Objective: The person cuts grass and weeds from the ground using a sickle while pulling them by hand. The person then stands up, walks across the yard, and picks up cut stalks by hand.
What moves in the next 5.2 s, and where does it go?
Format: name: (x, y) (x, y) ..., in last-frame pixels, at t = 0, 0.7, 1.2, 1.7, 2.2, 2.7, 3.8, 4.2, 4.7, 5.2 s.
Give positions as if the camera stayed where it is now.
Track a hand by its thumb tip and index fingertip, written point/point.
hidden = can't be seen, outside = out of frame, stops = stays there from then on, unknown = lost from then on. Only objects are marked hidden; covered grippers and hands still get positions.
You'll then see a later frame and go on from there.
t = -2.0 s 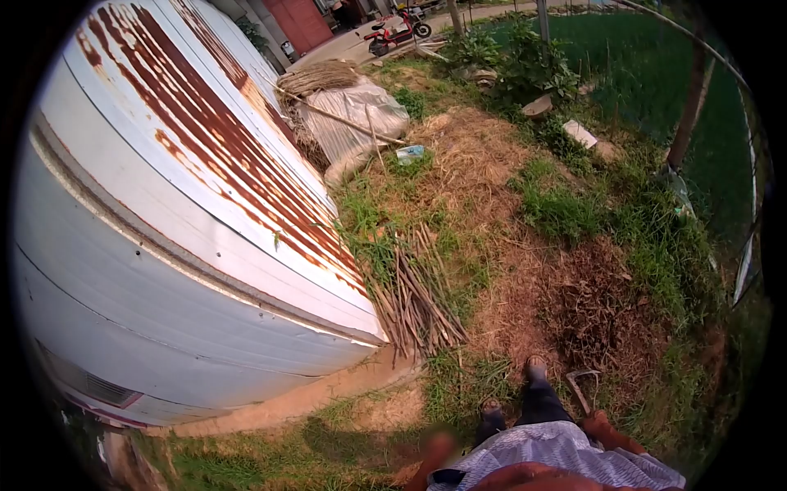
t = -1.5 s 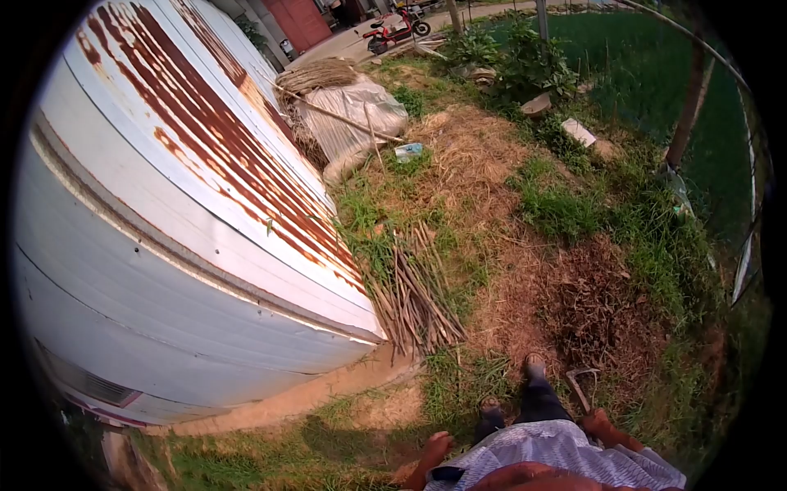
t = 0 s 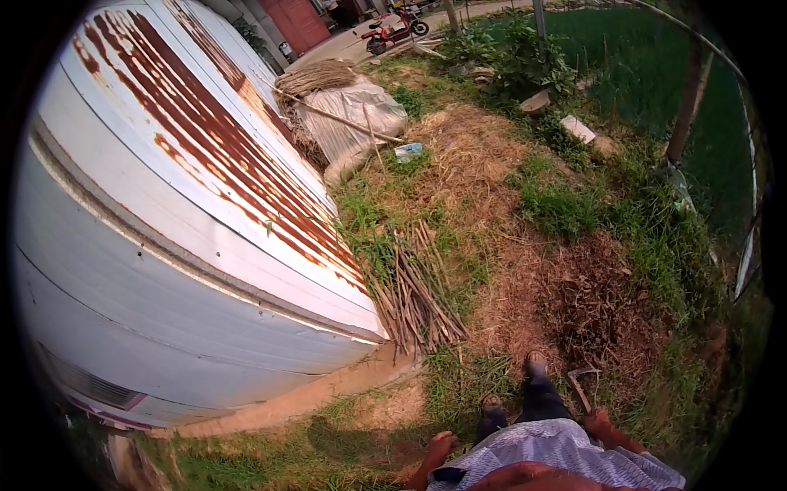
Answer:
long-handled sickle: (580, 392) (581, 391) (581, 390) (582, 386) (580, 389) (581, 394) (584, 387) (601, 278) (617, 312) (602, 278)
left hand: (455, 437)/(452, 433) (457, 438)/(455, 433) (457, 437)/(454, 431) (459, 432)/(459, 428) (458, 432)/(458, 431) (455, 434)/(454, 432) (449, 436)/(444, 439) (472, 407)/(472, 406) (493, 375)/(494, 375) (471, 337)/(477, 345)
right hand: (581, 428)/(579, 424) (582, 429)/(579, 425) (584, 426)/(582, 422) (582, 421)/(585, 420) (583, 423)/(581, 422) (584, 422)/(590, 419) (592, 410)/(592, 411) (607, 308)/(608, 314) (620, 354)/(624, 357) (609, 303)/(613, 307)

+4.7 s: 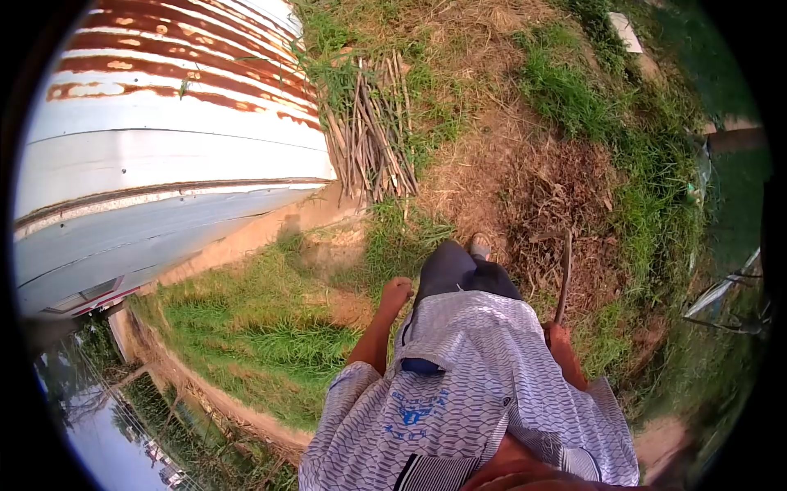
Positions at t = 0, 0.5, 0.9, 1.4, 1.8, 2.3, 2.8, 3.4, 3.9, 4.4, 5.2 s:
long-handled sickle: (567, 276) (573, 223) (523, 82) (470, 5) (458, 10) (474, 53) (463, 53) (466, 44) (469, 2) outside outside
bunch of tall green weeds: (332, 81) (332, 81) (332, 81) (332, 81) (332, 81) (327, 64) (354, 92) (354, 79) (315, 35) outside outside
left hand: (409, 284)/(411, 281) (396, 233)/(401, 242) (371, 173)/(376, 175) (372, 72)/(374, 76) (374, 50)/(368, 45) (336, 60)/(327, 53) (347, 76)/(345, 84) (339, 60)/(345, 70) (309, 20)/(310, 27) outside outside
right hand: (545, 322)/(547, 328) (566, 257)/(566, 264) (535, 110)/(539, 117) (487, 17)/(493, 19) (465, 20)/(471, 19) (473, 59)/(477, 57) (466, 49)/(471, 48) (474, 43)/(479, 40) (473, 8)/(481, 8) (482, 11)/(487, 13) outside

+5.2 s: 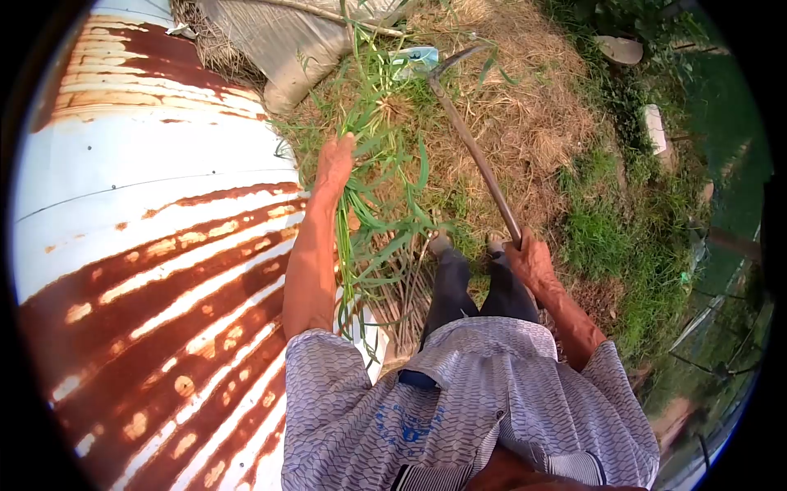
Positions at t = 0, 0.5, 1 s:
long-handled sickle: (475, 150) (479, 153) (497, 188)
bunch of tall green weeds: (363, 166) (369, 171) (374, 179)
left hand: (354, 135)/(353, 148) (372, 147)/(368, 159) (386, 155)/(379, 168)
right hand: (509, 244)/(520, 238) (510, 258)/(517, 251) (508, 287)/(516, 281)

